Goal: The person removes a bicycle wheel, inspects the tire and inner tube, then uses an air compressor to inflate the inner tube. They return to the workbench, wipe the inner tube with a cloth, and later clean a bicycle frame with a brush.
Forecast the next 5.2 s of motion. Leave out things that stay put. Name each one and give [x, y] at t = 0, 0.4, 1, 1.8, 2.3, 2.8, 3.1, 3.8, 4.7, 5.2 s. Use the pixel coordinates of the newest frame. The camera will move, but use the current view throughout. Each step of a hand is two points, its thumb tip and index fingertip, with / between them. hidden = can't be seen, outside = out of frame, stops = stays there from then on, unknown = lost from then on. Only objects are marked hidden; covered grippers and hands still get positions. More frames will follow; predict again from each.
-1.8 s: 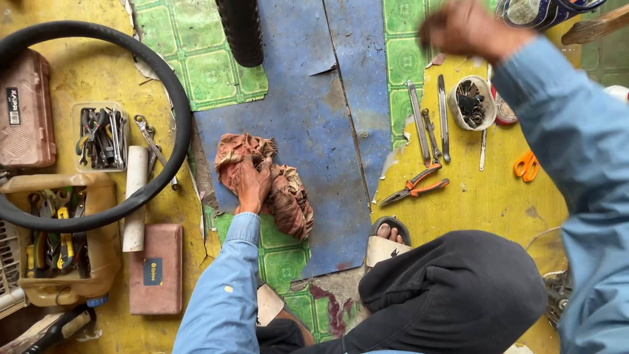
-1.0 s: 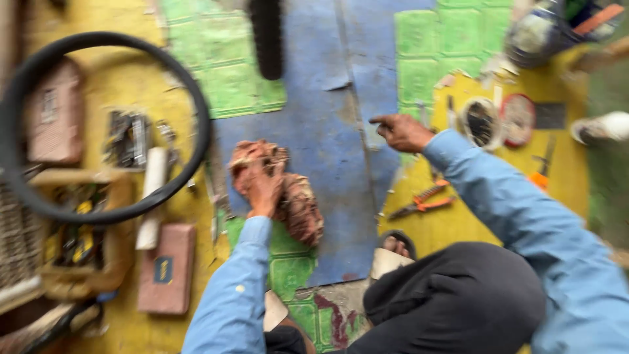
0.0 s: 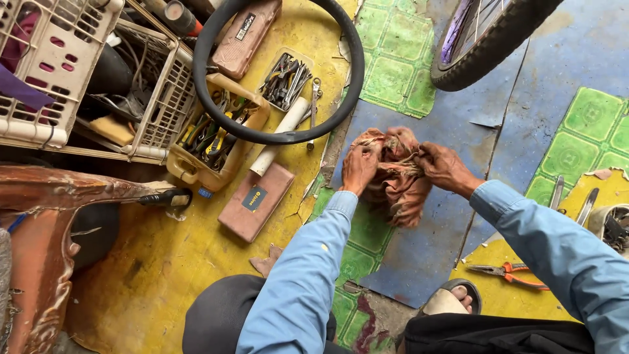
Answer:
reddish patterned rag: [395, 175] [403, 182] [409, 177] [419, 214] [419, 214] [419, 214] hidden hidden hidden hidden
left hand: [381, 144]/[371, 146] [404, 143]/[402, 140] [414, 112]/[397, 121] [273, 122]/[263, 152] unknown
right hand: [410, 153]/[413, 148] [408, 141]/[410, 140] [403, 126]/[408, 106] [354, 76]/[359, 80] unknown

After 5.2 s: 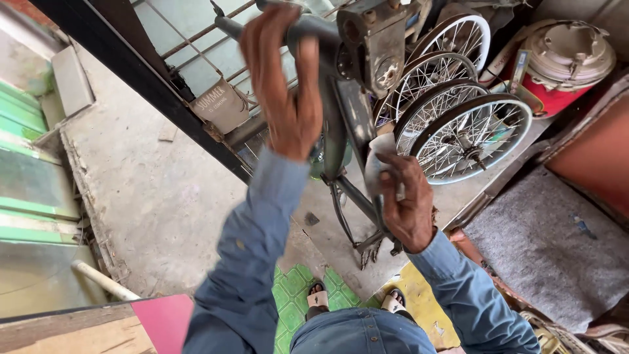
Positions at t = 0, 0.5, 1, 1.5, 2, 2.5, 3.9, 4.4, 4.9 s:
small piece of sandpaper: [380, 160] [385, 143] [382, 121] [385, 125] [380, 136] [377, 140] [375, 123] [372, 121] [372, 113]
left hand: [313, 49]/[298, 22] [346, 2]/[350, 34] [354, 3]/[354, 38] [355, 3]/[360, 37] [352, 7]/[360, 35] [345, 8]/[360, 31] [339, 11]/[355, 31] [342, 12]/[357, 32] [347, 16]/[363, 28]
right hand: [384, 171]/[386, 154] [367, 174]/[374, 148] [369, 152]/[368, 125] [372, 148]/[373, 121] [369, 154]/[370, 127] [364, 154]/[365, 128] [370, 149]/[368, 125] [372, 145]/[371, 121] [376, 139]/[375, 115]

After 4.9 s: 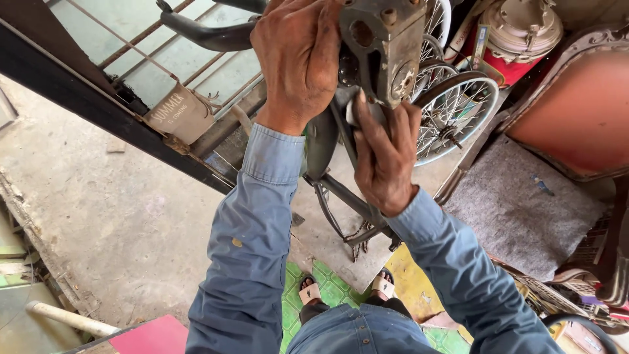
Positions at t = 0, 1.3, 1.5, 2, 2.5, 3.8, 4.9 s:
small piece of sandpaper: [358, 110] [368, 123] [350, 102] [354, 102] [404, 76] [381, 65] [396, 7]
left hand: [332, 7]/[344, 19] [325, 8]/[339, 16] [325, 6]/[340, 15] [334, 3]/outside [337, 6]/[343, 29] [321, 4]/[339, 1] [325, 3]/[334, 18]
right hand: [364, 137]/[362, 112] [362, 145]/[359, 122] [354, 129]/[353, 101] [358, 131]/[356, 104] [408, 122]/[414, 90] [389, 86]/[389, 48] [396, 64]/[396, 27]

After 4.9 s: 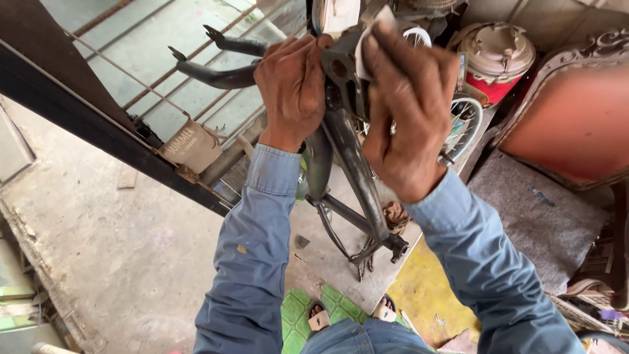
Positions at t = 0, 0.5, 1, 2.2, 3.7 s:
small piece of sandpaper: [371, 44] [379, 84] [376, 61] [400, 70] [355, 66]
dark gray bicycle frame with fork: [336, 140] [334, 141] [335, 141] [333, 140] [344, 155]
left hand: [315, 44]/[324, 56] [320, 40]/[323, 64] [319, 40]/[325, 63] [305, 37]/[322, 52] [320, 50]/[340, 27]
right hand: [377, 89]/[373, 60] [385, 101]/[374, 78] [387, 100]/[379, 77] [409, 97]/[402, 75] [369, 104]/[362, 80]

